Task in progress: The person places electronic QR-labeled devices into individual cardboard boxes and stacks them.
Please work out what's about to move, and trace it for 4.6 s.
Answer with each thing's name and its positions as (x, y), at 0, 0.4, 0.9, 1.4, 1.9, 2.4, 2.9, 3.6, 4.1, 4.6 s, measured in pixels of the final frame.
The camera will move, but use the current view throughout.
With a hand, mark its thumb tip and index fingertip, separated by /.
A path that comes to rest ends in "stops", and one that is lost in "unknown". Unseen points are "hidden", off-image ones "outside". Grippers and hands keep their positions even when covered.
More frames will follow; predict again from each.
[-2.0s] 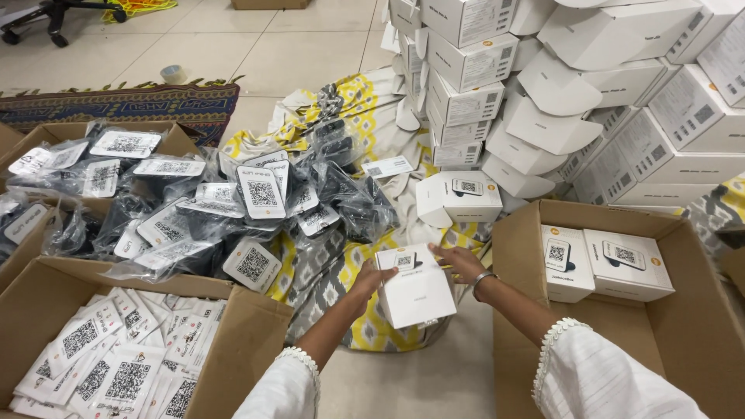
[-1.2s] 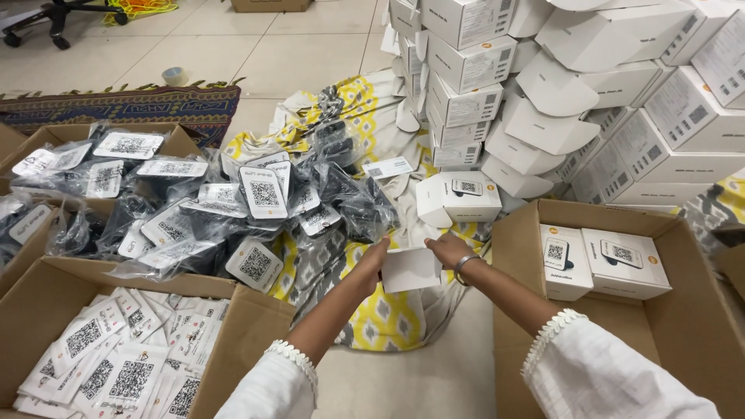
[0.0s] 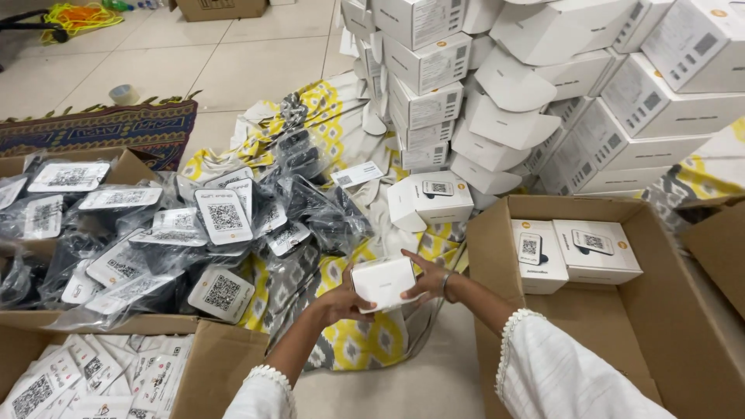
white product box: (384, 284) (453, 235) (564, 255) (548, 250) (539, 257) stops
white product box: (432, 198) (432, 198) (432, 198) (432, 198) (432, 198) (425, 209) (412, 271) (373, 294) (378, 292) (381, 309)
left hand: (372, 305)/(352, 264) (432, 282)/(422, 218) (526, 285)/(539, 244) (506, 294)/(514, 249) (449, 232)/(446, 228) (407, 202)/(395, 187) (401, 278)/(380, 274) (378, 338)/(347, 307) (339, 282)/(343, 292) (339, 286)/(340, 305)
right hand: (404, 298)/(403, 251) (467, 283)/(477, 219) (571, 300)/(596, 253) (551, 296)/(572, 250) (457, 227)/(463, 212) (436, 228)/(458, 220) (422, 256)/(446, 254) (406, 283)/(407, 296) (390, 339)/(384, 313) (387, 354)/(371, 327)

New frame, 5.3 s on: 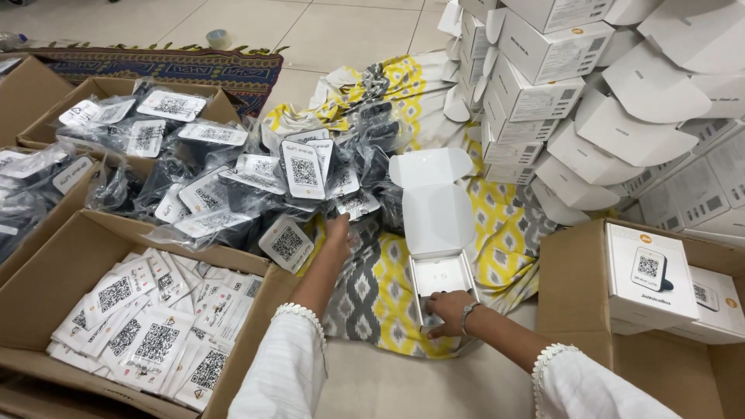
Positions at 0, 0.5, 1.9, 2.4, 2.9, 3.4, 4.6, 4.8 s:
QR-labeled device in plastic bag: (356, 206) (352, 211) (455, 268) (446, 272) (440, 271) (434, 278) (415, 276) (415, 276)
white QR code card: hidden hidden hidden hidden hidden hidden (98, 296) (131, 217)
left hand: (348, 213)/(342, 217) (348, 218)/(339, 220) (446, 262)/(446, 270) (433, 309)/(423, 283) (415, 305)/(413, 283) (385, 286)/(400, 273) (140, 289)/(128, 283) (119, 223)/(120, 228)
right hand: (430, 339)/(433, 314) (435, 355)/(433, 327) (445, 296)/(469, 262) (467, 304)/(454, 271) (467, 304)/(443, 280) (443, 284)/(440, 280) (206, 339)/(202, 326) (232, 292)/(238, 249)

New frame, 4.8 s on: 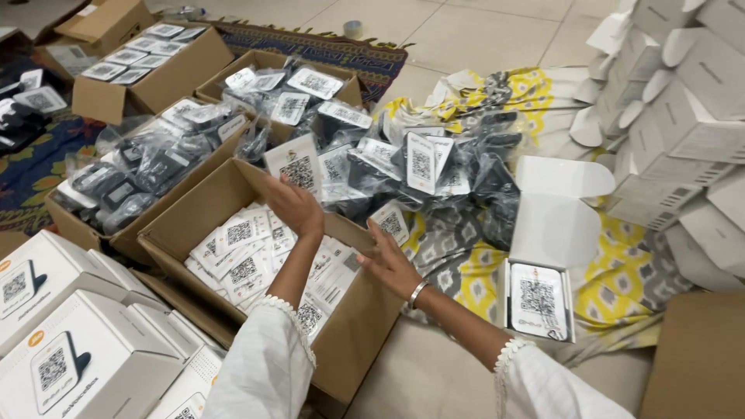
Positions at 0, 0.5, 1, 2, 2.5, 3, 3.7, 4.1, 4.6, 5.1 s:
white product box: (539, 300) (539, 300) (529, 292) (531, 291) (537, 288) (539, 291) (526, 310) (539, 282) (543, 269) (552, 255)
white QR code card: (296, 171) (534, 279) (527, 296) (531, 296) (531, 296) (531, 296) hidden hidden hidden hidden
left hand: (283, 174)/(282, 178) (508, 278)/(505, 271) (501, 288)/(498, 272) (490, 226)/(501, 235) (499, 230)/(513, 240) (509, 234)/(516, 247) (506, 295)/(492, 300) (522, 242)/(524, 256) (522, 231)/(515, 234) (521, 254)/(527, 229)
right hand: (359, 259)/(368, 222) (541, 302)/(556, 258) (526, 327)/(540, 285) (591, 294)/(588, 293) (611, 269)/(582, 270) (610, 267)/(582, 271) (536, 318)/(545, 317) (564, 271)/(556, 278) (571, 248)/(565, 256) (556, 266)/(576, 241)

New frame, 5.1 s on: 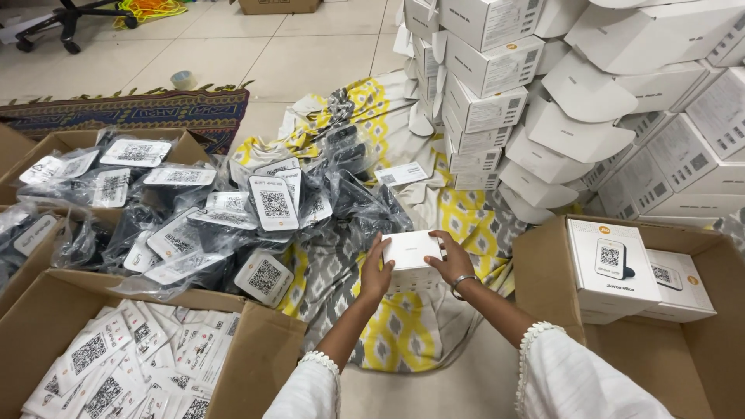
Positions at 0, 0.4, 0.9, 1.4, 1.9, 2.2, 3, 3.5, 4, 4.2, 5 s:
white product box: (412, 257) (410, 272) (542, 241) outside (739, 267) (711, 271) (732, 274) (705, 270) (687, 265) (700, 268) (700, 268)
left hand: (393, 263)/(389, 239) (398, 296)/(359, 270) (511, 281)/(497, 210) (673, 284)/(680, 237) (639, 270)/(644, 239) (640, 272)/(646, 242) (632, 274)/(645, 245) (649, 282)/(653, 251) (606, 323)/(641, 277) (584, 291)/(581, 247) outside/(718, 75)
right hand: (424, 262)/(432, 233) (426, 285)/(436, 245) (530, 292)/(559, 237) (701, 318)/outside (679, 288)/(731, 261) (697, 319)/(739, 229) (739, 319)/(696, 231) (685, 314)/(656, 237) (666, 273)/(640, 237) (636, 252)/(620, 224) outside

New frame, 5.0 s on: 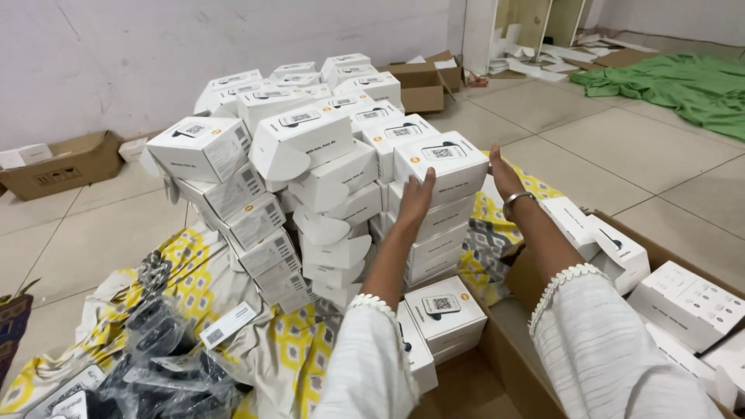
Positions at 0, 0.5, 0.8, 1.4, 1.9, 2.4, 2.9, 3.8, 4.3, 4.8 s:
white product box: (441, 166) (379, 243) (270, 335) outside outside outside outside outside stops
left hand: (432, 171)/(412, 177) (358, 253)/(335, 249) (238, 336)/(243, 333) outside outside outside (184, 386)/(173, 384) outside outside outside
right hand: (494, 145)/(505, 150) (429, 238)/(430, 237) (321, 311)/(327, 311) outside outside outside outside outside outside outside

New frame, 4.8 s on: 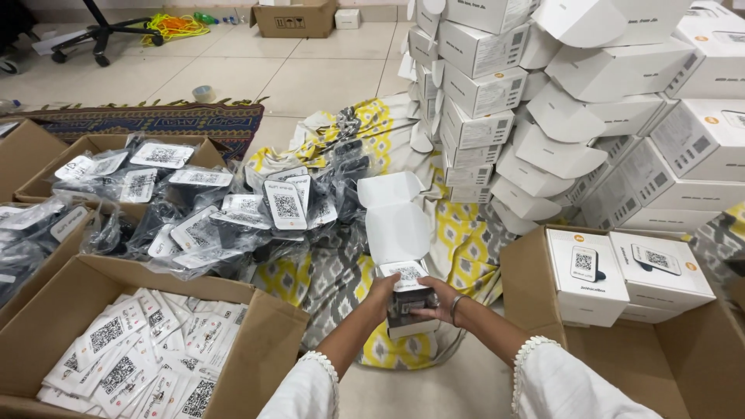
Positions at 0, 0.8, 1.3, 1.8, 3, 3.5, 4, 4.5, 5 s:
white product box: (407, 305) (407, 305) (407, 305) (407, 305) (407, 305) (407, 305) (407, 305) (397, 302) (393, 300)
white QR code card: hidden hidden hidden hidden (234, 281) (413, 309) (400, 307) stops
left hand: (399, 274)/(402, 277) (390, 300)/(395, 292) (345, 274)/(350, 265) (177, 385)/(182, 371) (235, 239)/(228, 238) (378, 294)/(381, 293) (353, 275)/(350, 275) (352, 257)/(369, 262) (357, 259)/(376, 269)
right hand: (419, 279)/(415, 287) (429, 323)/(417, 293) (376, 303)/(372, 296) (225, 365)/(232, 364) (256, 285)/(256, 257) (423, 297)/(424, 273) (412, 301)/(398, 276) (441, 282)/(440, 285) (440, 257)/(427, 263)

